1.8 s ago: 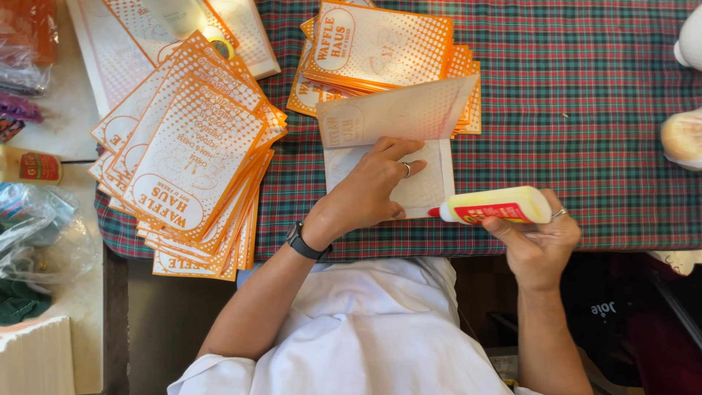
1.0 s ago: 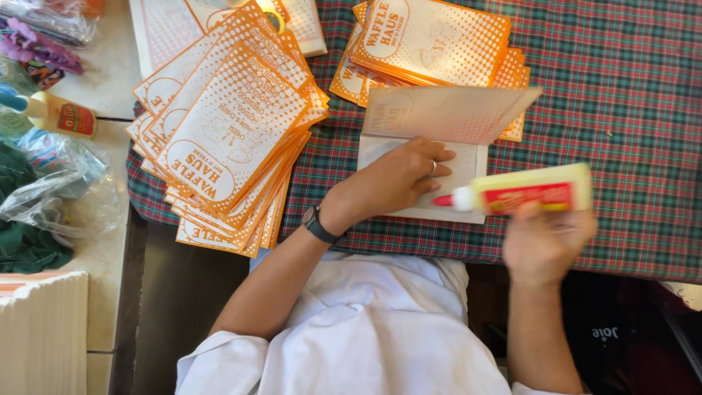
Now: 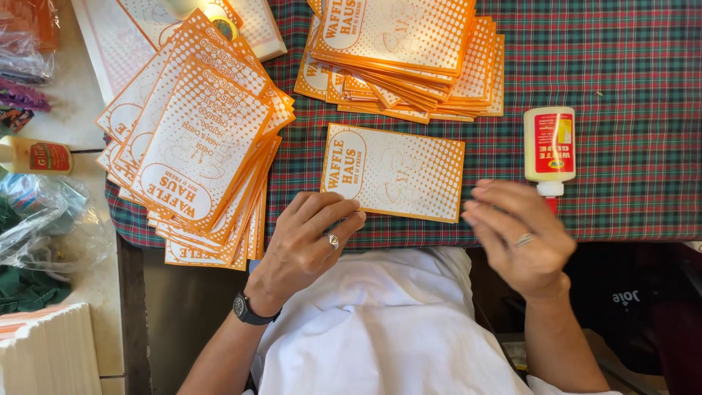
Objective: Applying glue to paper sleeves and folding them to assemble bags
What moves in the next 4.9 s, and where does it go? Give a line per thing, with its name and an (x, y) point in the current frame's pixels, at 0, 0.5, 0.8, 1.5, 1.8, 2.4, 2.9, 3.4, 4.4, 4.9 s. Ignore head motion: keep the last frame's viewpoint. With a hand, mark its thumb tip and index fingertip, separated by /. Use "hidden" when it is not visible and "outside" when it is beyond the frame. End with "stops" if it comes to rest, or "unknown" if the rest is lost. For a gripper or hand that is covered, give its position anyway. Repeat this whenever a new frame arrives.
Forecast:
orange and white Waffle Haus paper sleeve: (394, 172) (393, 172) (394, 171) (393, 170) (391, 170) (392, 171) (389, 170) (386, 174) (201, 120) (204, 131)
orange and white Waffle Haus paper sleeve: (395, 24) (395, 24) (395, 24) (395, 24) (395, 24) (395, 24) (395, 24) (395, 24) (377, 165) (384, 176)
left hand: (355, 220)/(363, 217) (343, 206)/(359, 201) (342, 196)/(356, 195) (340, 203)/(351, 202) (335, 202)/(345, 203) (342, 220)/(344, 201) (448, 163)/(446, 158) (330, 135)/(318, 118) (155, 112)/(118, 80) (392, 215)/(396, 188)
right hand: (466, 213)/(468, 208) (443, 218)/(437, 222) (441, 217)/(437, 221) (442, 216)/(439, 220) (443, 216)/(438, 219) (443, 219)/(449, 168) (444, 224)/(448, 148) (444, 223)/(447, 148) (425, 207)/(408, 201) (494, 184)/(488, 169)

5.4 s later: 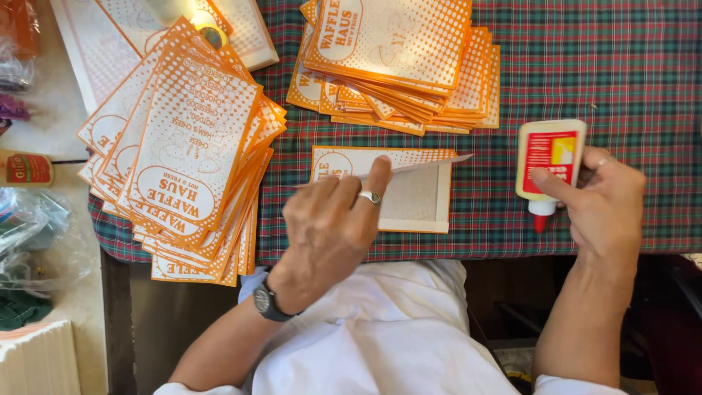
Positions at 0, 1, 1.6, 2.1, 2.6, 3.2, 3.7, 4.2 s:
white glue bottle with red cap: (548, 168) (519, 148) (512, 216) (406, 227) (468, 186) (544, 169) stops
left hand: (383, 170)/(384, 161) (431, 226)/(419, 168) (426, 225)/(416, 169) (404, 161)/(407, 186) (390, 152)/(408, 185) (426, 222)/(411, 197) (399, 287)/(391, 272) (333, 229)/(347, 221)
right hand: (532, 174)/(555, 151) (507, 150)/(537, 143) (507, 226)/(534, 207) (399, 241)/(421, 215) (453, 199)/(483, 163) (473, 149)/(471, 103) (500, 163)/(488, 145) (431, 233)/(424, 236)

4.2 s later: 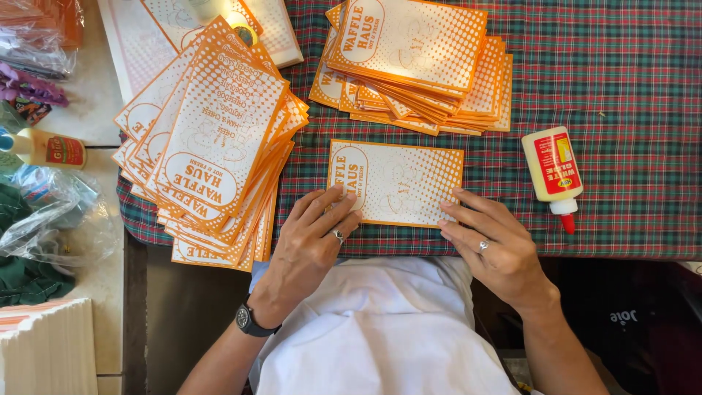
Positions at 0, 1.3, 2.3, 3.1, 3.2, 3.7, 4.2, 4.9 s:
orange and white Waffle Haus paper sleeve: (395, 183) (393, 181) (393, 181) (389, 182) (390, 181) (405, 222) (214, 120) (214, 126)
orange and white Waffle Haus paper sleeve: (408, 44) (408, 44) (408, 44) (408, 44) (408, 44) (405, 43) (397, 166) (397, 183)
left hand: (350, 220)/(362, 213) (348, 220)/(354, 214) (347, 229)/(345, 213) (343, 164)/(340, 135) (319, 166)/(321, 133) (389, 242)/(417, 209) (196, 131)/(145, 82) (397, 221)/(399, 200)
right hand: (443, 227)/(437, 230) (442, 222)/(435, 223) (439, 224)/(448, 167) (441, 226)/(447, 159) (441, 226)/(448, 157) (438, 105)/(450, 88) (445, 207)/(428, 204) (558, 179)/(574, 165)

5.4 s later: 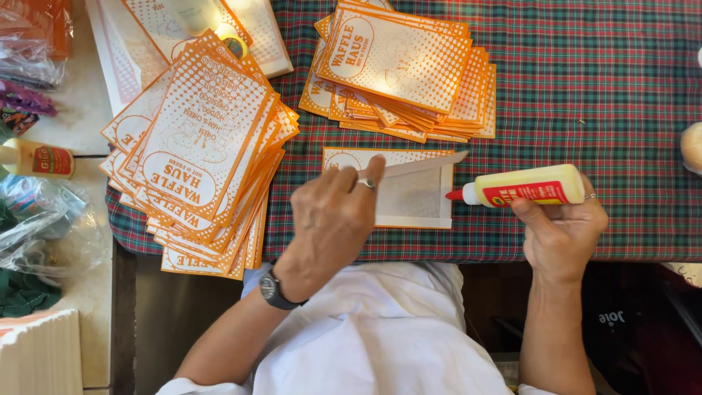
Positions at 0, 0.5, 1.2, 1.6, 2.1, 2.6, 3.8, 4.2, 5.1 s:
white glue bottle with red cap: (522, 189) (515, 176) (513, 164) (513, 211) (452, 224) (370, 224) (528, 168) stops
left hand: (376, 169)/(380, 162) (425, 203)/(422, 167) (431, 217)/(423, 167) (429, 217)/(422, 163) (419, 161)/(398, 195) (384, 127)/(416, 170) (434, 274)/(429, 252) (361, 229)/(367, 222) (347, 215)/(358, 207)
right hand: (518, 197)/(538, 181) (504, 182)/(531, 175) (503, 166)/(528, 163) (506, 220)/(530, 204) (443, 237)/(471, 220) (366, 236)/(386, 211) (486, 169)/(463, 152) (445, 221)/(441, 217) (434, 227)/(426, 225)

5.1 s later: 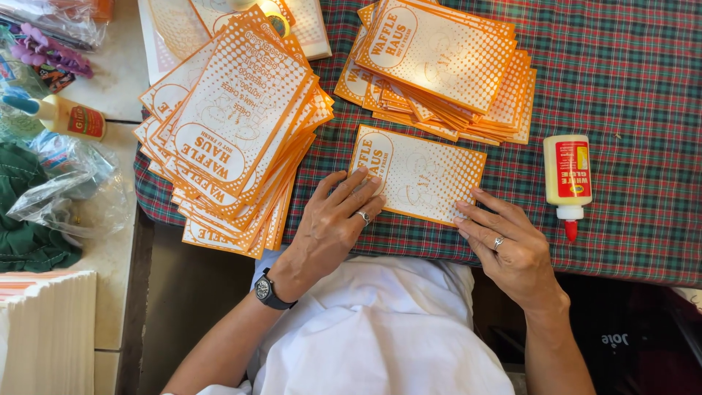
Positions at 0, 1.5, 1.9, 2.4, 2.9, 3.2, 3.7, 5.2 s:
white glue bottle with red cap: (568, 178) (568, 178) (568, 178) (568, 178) (568, 178) (568, 178) (568, 178) (561, 160)
orange and white Waffle Haus paper sleeve: (416, 176) (412, 175) (415, 175) (411, 179) (412, 213) (349, 168) (237, 113) (237, 113)
orange and white Waffle Haus paper sleeve: (438, 54) (438, 54) (438, 54) (438, 54) (438, 54) (438, 50) (427, 171) (417, 174)
left hand: (374, 206)/(385, 199) (467, 197)/(463, 177) (374, 161)/(378, 125) (392, 201)/(354, 127) (403, 245)/(425, 200) (302, 169)/(289, 191) (406, 207)/(411, 170) (452, 194)/(440, 186)
right hand: (461, 226)/(453, 224) (465, 227)/(473, 157) (462, 225)/(473, 156) (462, 227)/(471, 156) (476, 193)/(508, 139) (455, 125)/(459, 85) (493, 206)/(494, 182) (552, 162)/(574, 163)

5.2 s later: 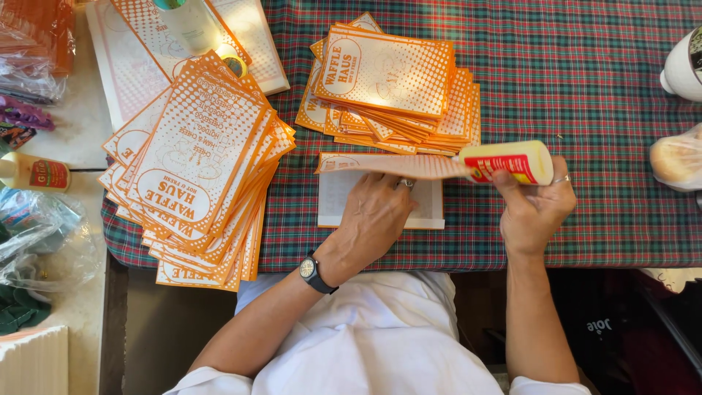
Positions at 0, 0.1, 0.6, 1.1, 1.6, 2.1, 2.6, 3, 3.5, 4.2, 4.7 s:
white glue bottle with red cap: (505, 165) (502, 155) (497, 169) (498, 221) (505, 220) (415, 222) (390, 215) (529, 186) (510, 190) stops
left hand: (415, 206)/(403, 199) (420, 209)/(418, 153) (423, 238)/(415, 161) (416, 246)/(413, 158) (416, 220)/(396, 201) (399, 175)/(398, 173) (387, 158)/(392, 178) (389, 256)/(400, 242) (345, 222)/(351, 216) (345, 217)/(347, 204) (345, 217)/(347, 207)
right hand: (499, 167)/(519, 166) (500, 159)/(521, 151) (494, 172)/(518, 168) (497, 230)/(516, 213) (504, 227)/(527, 220) (415, 231)/(438, 217) (403, 226)/(424, 206) (535, 169)/(540, 182) (433, 224)/(425, 221) (427, 224)/(418, 220) (426, 220)/(422, 212)

